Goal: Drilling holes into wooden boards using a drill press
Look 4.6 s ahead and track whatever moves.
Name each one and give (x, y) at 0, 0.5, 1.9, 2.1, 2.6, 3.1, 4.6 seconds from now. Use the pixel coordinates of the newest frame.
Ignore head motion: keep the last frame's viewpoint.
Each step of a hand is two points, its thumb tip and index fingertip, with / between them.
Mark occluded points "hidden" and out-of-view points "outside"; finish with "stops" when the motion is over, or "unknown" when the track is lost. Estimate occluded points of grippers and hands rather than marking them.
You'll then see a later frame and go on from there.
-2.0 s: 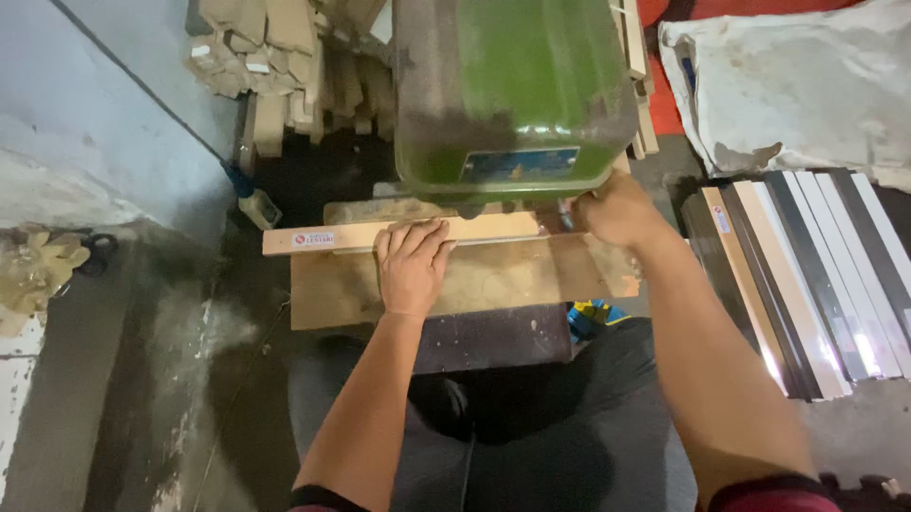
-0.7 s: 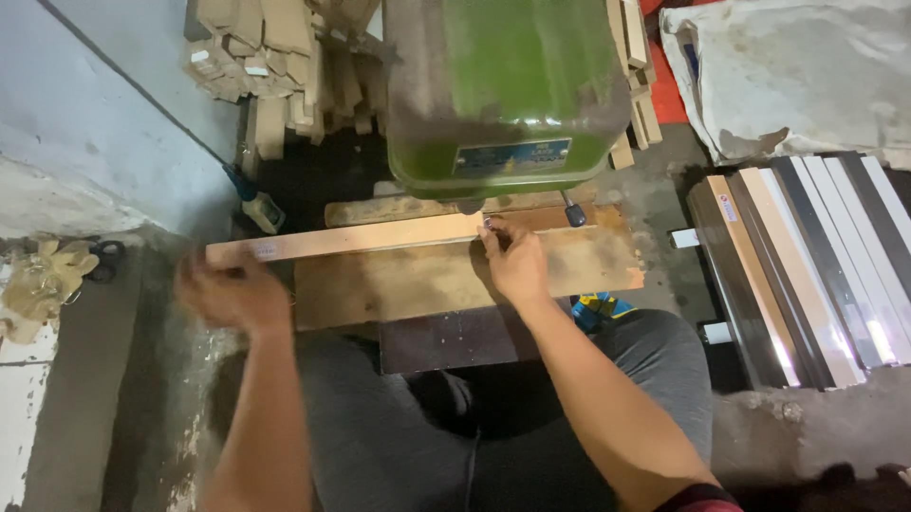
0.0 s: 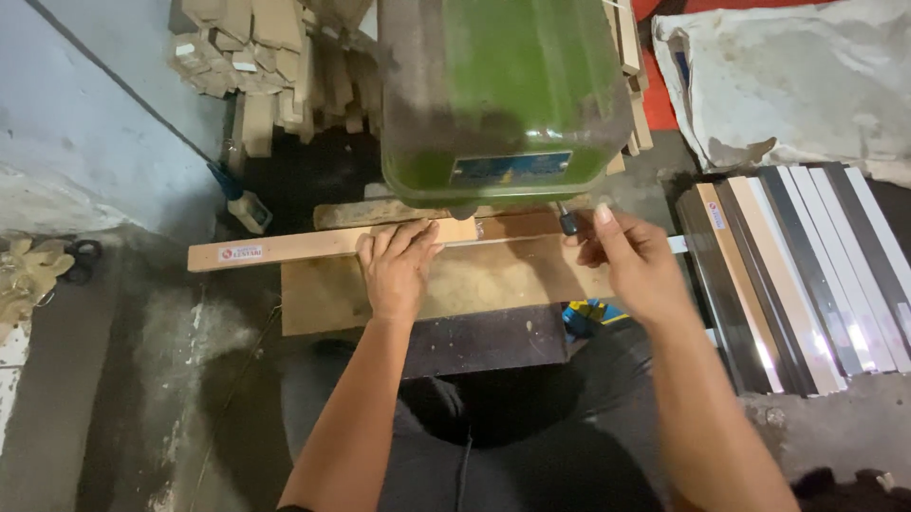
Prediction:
light wooden board with sticker: (335, 243) (332, 241) (335, 240) (335, 240) (334, 241) (334, 241) (361, 250)
drill press feed handle with black knobs: (568, 222) (590, 197) (594, 192) (595, 193) (592, 192) (633, 129) (569, 222)
left hand: (443, 248)/(437, 230) (439, 243)/(435, 227) (442, 243)/(434, 224) (443, 242)/(434, 224) (441, 241)/(432, 224) (437, 241)/(433, 226) (251, 265)/(219, 279)
right hand: (601, 207)/(580, 248) (534, 183)/(529, 189) (610, 210)/(597, 190) (610, 210)/(598, 191) (603, 208)/(596, 192) (622, 117)/(621, 91) (495, 243)/(497, 242)

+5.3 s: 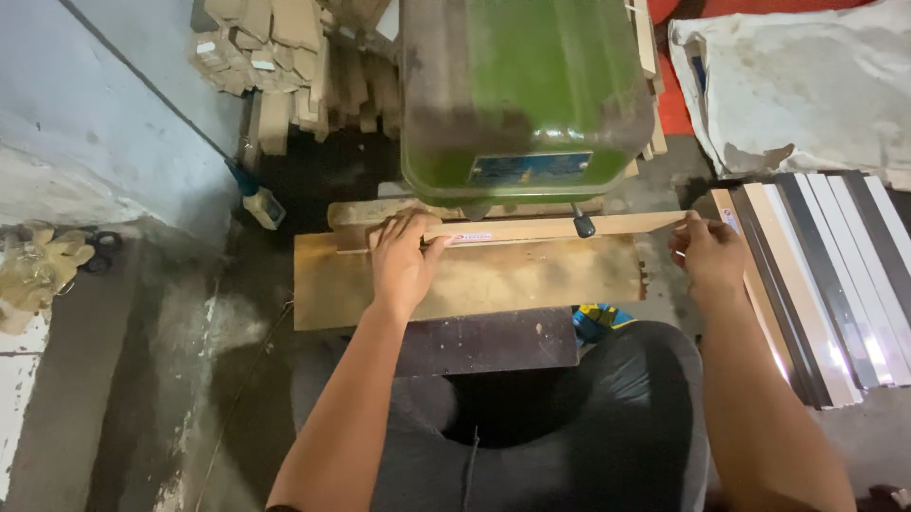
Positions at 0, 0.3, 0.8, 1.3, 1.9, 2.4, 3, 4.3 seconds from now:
light wooden board with sticker: (548, 228) (547, 226) (549, 224) (549, 222) (549, 223) (545, 225) (387, 231) (377, 231)
drill press feed handle with black knobs: (584, 225) (584, 225) (584, 225) (574, 219) (612, 209) (588, 223) stops
left hand: (447, 236)/(437, 223) (452, 234)/(442, 217) (453, 234)/(452, 222) (453, 236)/(452, 219) (450, 236)/(452, 221) (448, 236)/(450, 223) (266, 240)/(266, 217) (461, 232)/(455, 228)
right hand: (692, 213)/(690, 226) (686, 211)/(683, 221) (664, 200)/(662, 198) (572, 221)/(595, 239) (586, 200)/(573, 205) (664, 232)/(658, 209) (496, 237)/(502, 219) (585, 219)/(574, 223)

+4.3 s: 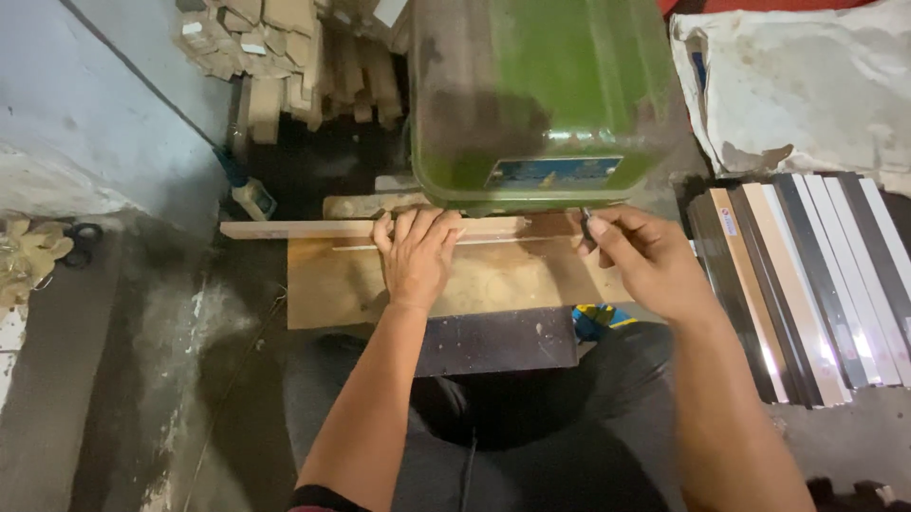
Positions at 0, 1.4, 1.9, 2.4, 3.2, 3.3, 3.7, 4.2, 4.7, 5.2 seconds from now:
light wooden board with sticker: (373, 229) (366, 232) (386, 266) outside outside outside outside outside hidden hidden
light wooden board with sticker: (749, 284) (749, 284) (749, 284) (749, 284) (749, 284) (749, 284) (749, 284) (754, 294) (730, 290) (755, 303)
left hand: (459, 231)/(453, 227) (418, 244)/(418, 228) (589, 424)/(644, 399) unknown
right hand: (591, 222)/(578, 226) (634, 295)/(614, 278) (673, 461)/(700, 451) outside outside outside outside (779, 395)/(762, 404) (759, 390)/(742, 401) (774, 400)/(767, 404)

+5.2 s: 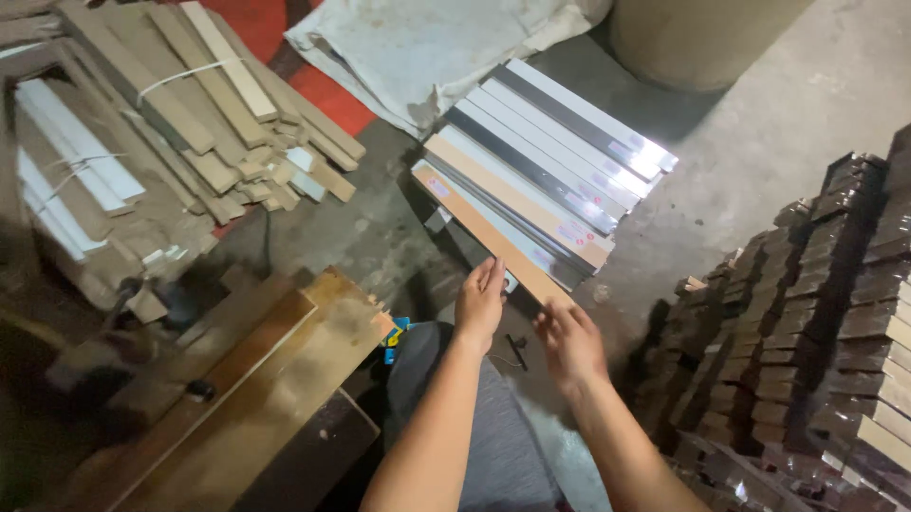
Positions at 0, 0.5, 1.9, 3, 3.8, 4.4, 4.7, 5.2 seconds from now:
light wooden board with sticker: (488, 236) (490, 334) (200, 398) (200, 397) (194, 398) stops
drill press feed handle with black knobs: (199, 388) (199, 388) (199, 388) (199, 388) (198, 376) (167, 406) (149, 424) (143, 386)
left hand: (504, 258)/(495, 262) (354, 331)/(347, 326) outside outside (170, 440)/(162, 423) (163, 446)/(162, 434) (162, 444)/(157, 428) (165, 442)/(156, 430)
right hand: (550, 302)/(557, 301) (619, 361)/(645, 359) (315, 296)/(316, 290) (315, 293)/(315, 289) (208, 377)/(221, 379) (116, 251)/(119, 234) outside (144, 403)/(135, 385)

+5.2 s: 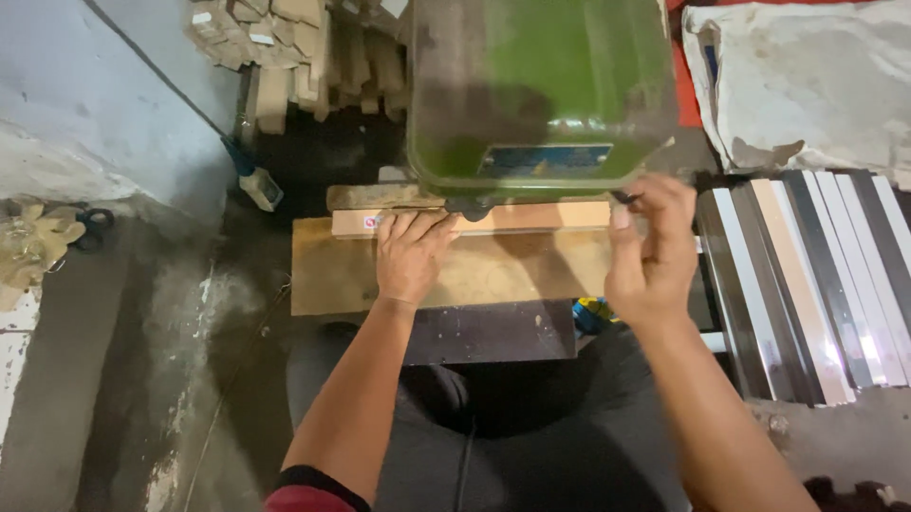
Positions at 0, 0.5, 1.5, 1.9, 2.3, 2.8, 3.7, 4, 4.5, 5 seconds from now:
light wooden board with sticker: (473, 220) (473, 220) (471, 222) (471, 223) (470, 222) (480, 227) (530, 220) stops
drill press feed handle with black knobs: (623, 198) (624, 198) (675, 128) (626, 201) (588, 218) (588, 218) (588, 218) (588, 218) (578, 219) hidden
left hand: (458, 234)/(458, 221) (458, 232)/(457, 217) (445, 231)/(452, 223) (450, 236)/(453, 223) (424, 232)/(425, 220) (350, 235)/(338, 235) (406, 229)/(393, 225) (402, 227)/(383, 220) (459, 235)/(451, 217) (453, 237)/(451, 220)
right hand: (625, 210)/(623, 192) (624, 217)/(622, 194) (659, 130)/(665, 106) (594, 167)/(587, 157) (625, 219)/(627, 211) (620, 226)/(618, 229) (668, 222)/(669, 227) (679, 218)/(682, 222) (582, 228)/(574, 235) (563, 150)/(557, 160)

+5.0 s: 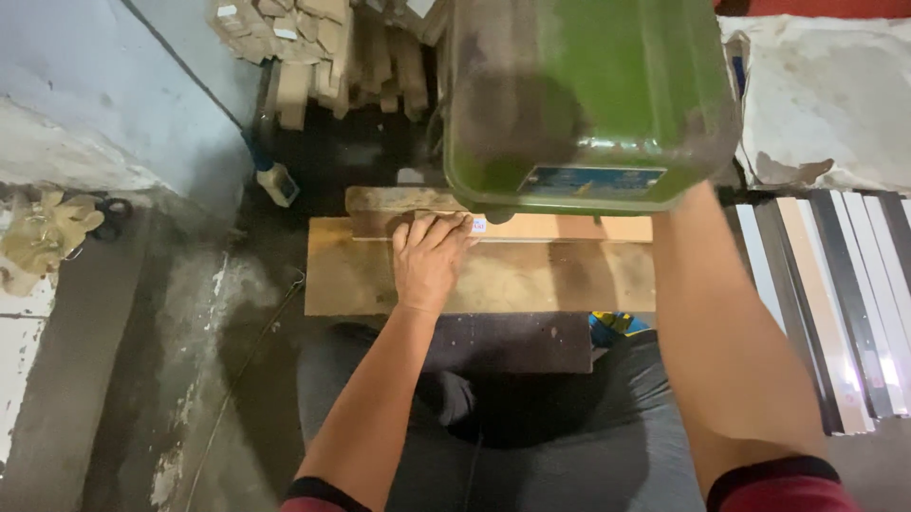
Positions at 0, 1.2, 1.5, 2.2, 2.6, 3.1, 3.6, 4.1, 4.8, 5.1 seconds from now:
light wooden board with sticker: (555, 228) (558, 227) (558, 228) (559, 227) (557, 227) (559, 225) (608, 228) stops
drill press feed handle with black knobs: hidden (657, 212) (656, 211) (718, 158) (651, 200) (607, 228) (607, 228) (607, 228) (607, 228) (597, 221)
left hand: (475, 240)/(473, 222) (476, 238)/(470, 219) (476, 238)/(468, 219) (477, 229)/(474, 225) (476, 241)/(473, 224) (451, 235)/(446, 219) (457, 238)/(467, 236) (468, 229)/(477, 230) (473, 226)/(473, 234) (475, 230)/(469, 230)
right hand: (597, 158)/(589, 167) (670, 231)/(666, 205) (667, 230)/(666, 204) (712, 154)/(708, 137) (649, 138)/(646, 116) (685, 227)/(693, 212) (743, 231)/(732, 238) (741, 236)/(726, 247) (711, 224)/(702, 214) (604, 223)/(602, 256)

